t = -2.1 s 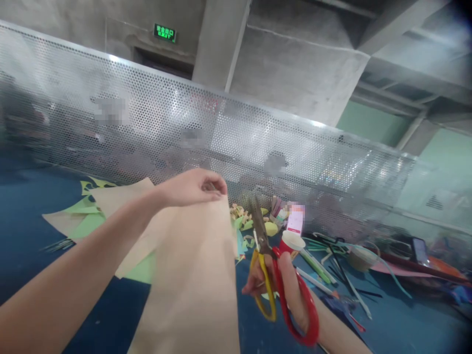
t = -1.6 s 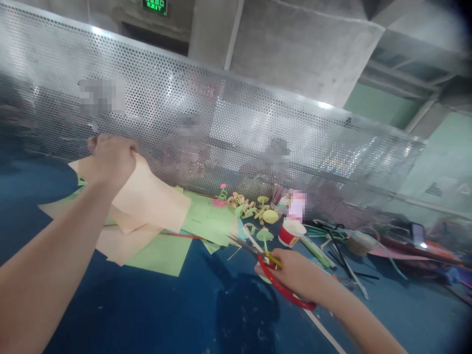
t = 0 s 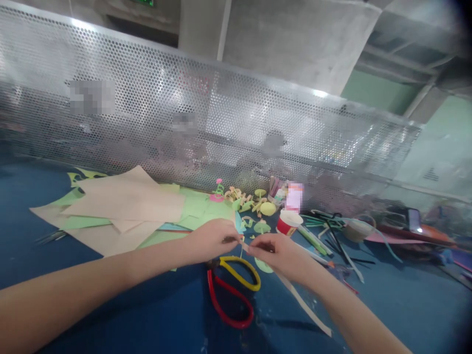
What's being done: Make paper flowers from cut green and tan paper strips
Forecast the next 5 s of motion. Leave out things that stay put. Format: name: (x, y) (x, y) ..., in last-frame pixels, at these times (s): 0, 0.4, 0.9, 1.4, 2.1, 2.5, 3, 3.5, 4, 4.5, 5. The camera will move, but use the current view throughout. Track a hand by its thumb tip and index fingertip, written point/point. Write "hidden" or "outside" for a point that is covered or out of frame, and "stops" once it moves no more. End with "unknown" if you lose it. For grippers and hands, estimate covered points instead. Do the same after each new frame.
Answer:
long narrow tan paper strip: (289, 287) (287, 303) (265, 295) (245, 291) (231, 282) (226, 285) (216, 286) (220, 288) (219, 288) (233, 296) (243, 295)
left hand: (240, 245)/(241, 248) (235, 242)/(235, 242) (238, 242)/(234, 240) (236, 236)/(231, 234) (242, 234)/(242, 226) (242, 237)/(244, 225) (239, 241)/(244, 239) (241, 240)/(246, 233) (241, 238)/(243, 239) (238, 241)/(249, 230) (237, 240)/(240, 237)
right hand: (248, 249)/(249, 259) (250, 251)/(249, 254) (239, 240)/(245, 250) (237, 240)/(244, 254) (246, 239)/(245, 240) (247, 241)/(244, 241) (247, 243)/(245, 245) (248, 239)/(251, 236) (245, 239)/(247, 240) (244, 243)/(248, 247) (250, 248)/(249, 246)

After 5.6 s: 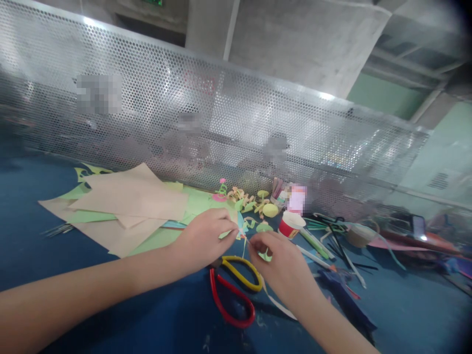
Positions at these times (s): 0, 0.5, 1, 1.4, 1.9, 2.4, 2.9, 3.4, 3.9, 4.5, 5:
long narrow tan paper strip: (265, 290) (238, 280) (240, 270) (233, 269) (226, 273) (225, 275) (222, 272) (220, 269) (219, 270) (199, 267) (193, 266)
left hand: (237, 230)/(238, 237) (246, 238)/(241, 240) (248, 238)/(240, 234) (243, 230)/(240, 229) (248, 242)/(251, 242) (249, 249)/(251, 250) (243, 242)/(246, 241) (244, 244)/(250, 239) (249, 241)/(246, 238) (249, 244)/(249, 239) (247, 253)/(252, 247)
right hand: (255, 248)/(252, 252) (246, 238)/(243, 240) (250, 236)/(253, 238) (254, 236)/(255, 227) (256, 238)/(253, 239) (253, 242)/(256, 238) (251, 239)/(251, 237) (250, 245)/(248, 244) (257, 236)/(256, 240) (256, 238)/(256, 244) (253, 243)/(253, 250)

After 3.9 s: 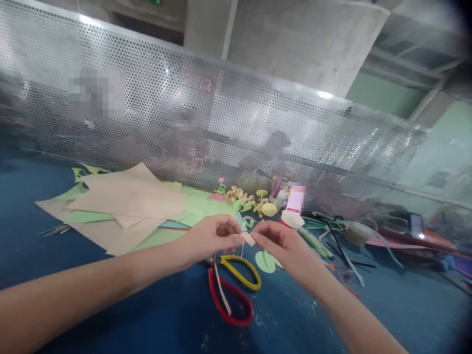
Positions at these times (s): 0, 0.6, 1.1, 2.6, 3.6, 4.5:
long narrow tan paper strip: (216, 269) (196, 266) (190, 266) (191, 266) (197, 263) (199, 258)
left hand: (246, 241)/(243, 237) (246, 243)/(246, 238) (244, 253)/(249, 246) (248, 248)/(247, 247) (244, 240)/(247, 233) (241, 243)/(247, 242)
right hand: (254, 235)/(253, 240) (254, 237)/(253, 243) (250, 243)/(250, 249) (250, 238)/(253, 255) (254, 237)/(252, 246) (252, 240)/(249, 247)

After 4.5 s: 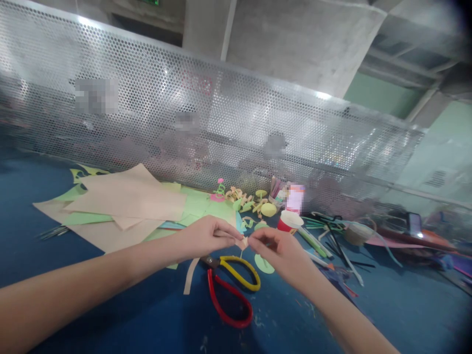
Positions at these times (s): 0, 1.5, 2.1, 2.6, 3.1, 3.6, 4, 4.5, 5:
left hand: (240, 244)/(246, 243) (246, 250)/(244, 247) (245, 243)/(240, 247) (246, 252)/(244, 248) (244, 245)/(247, 243) (246, 249)/(244, 251) (243, 247)/(243, 253) (242, 246)/(245, 246) (245, 247)/(244, 244)

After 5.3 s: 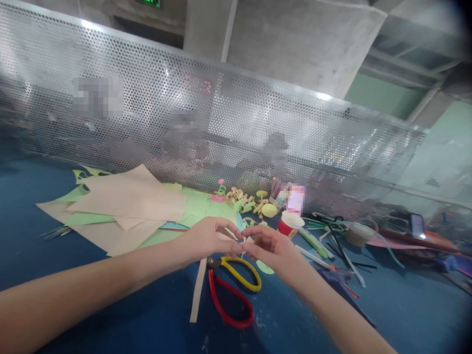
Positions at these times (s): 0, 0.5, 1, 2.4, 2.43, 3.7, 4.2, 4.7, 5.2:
long narrow tan paper strip: (203, 265) (192, 263) (191, 263) (188, 266) (188, 266) (187, 274) (191, 278) (190, 283) (187, 297)
left hand: (247, 249)/(244, 242) (241, 247)/(242, 240) (242, 246)/(245, 242) (247, 250)/(246, 252) (247, 251)/(246, 252) (246, 241)/(245, 251) (246, 238)/(248, 250) (245, 240)/(245, 242) (244, 248)/(240, 252)
right hand: (245, 245)/(242, 237) (245, 249)/(243, 249) (246, 250)/(246, 253) (248, 243)/(248, 244) (248, 243)/(247, 245) (249, 243)/(245, 241) (254, 243)/(246, 241) (249, 240)/(249, 246) (244, 246)/(245, 256)

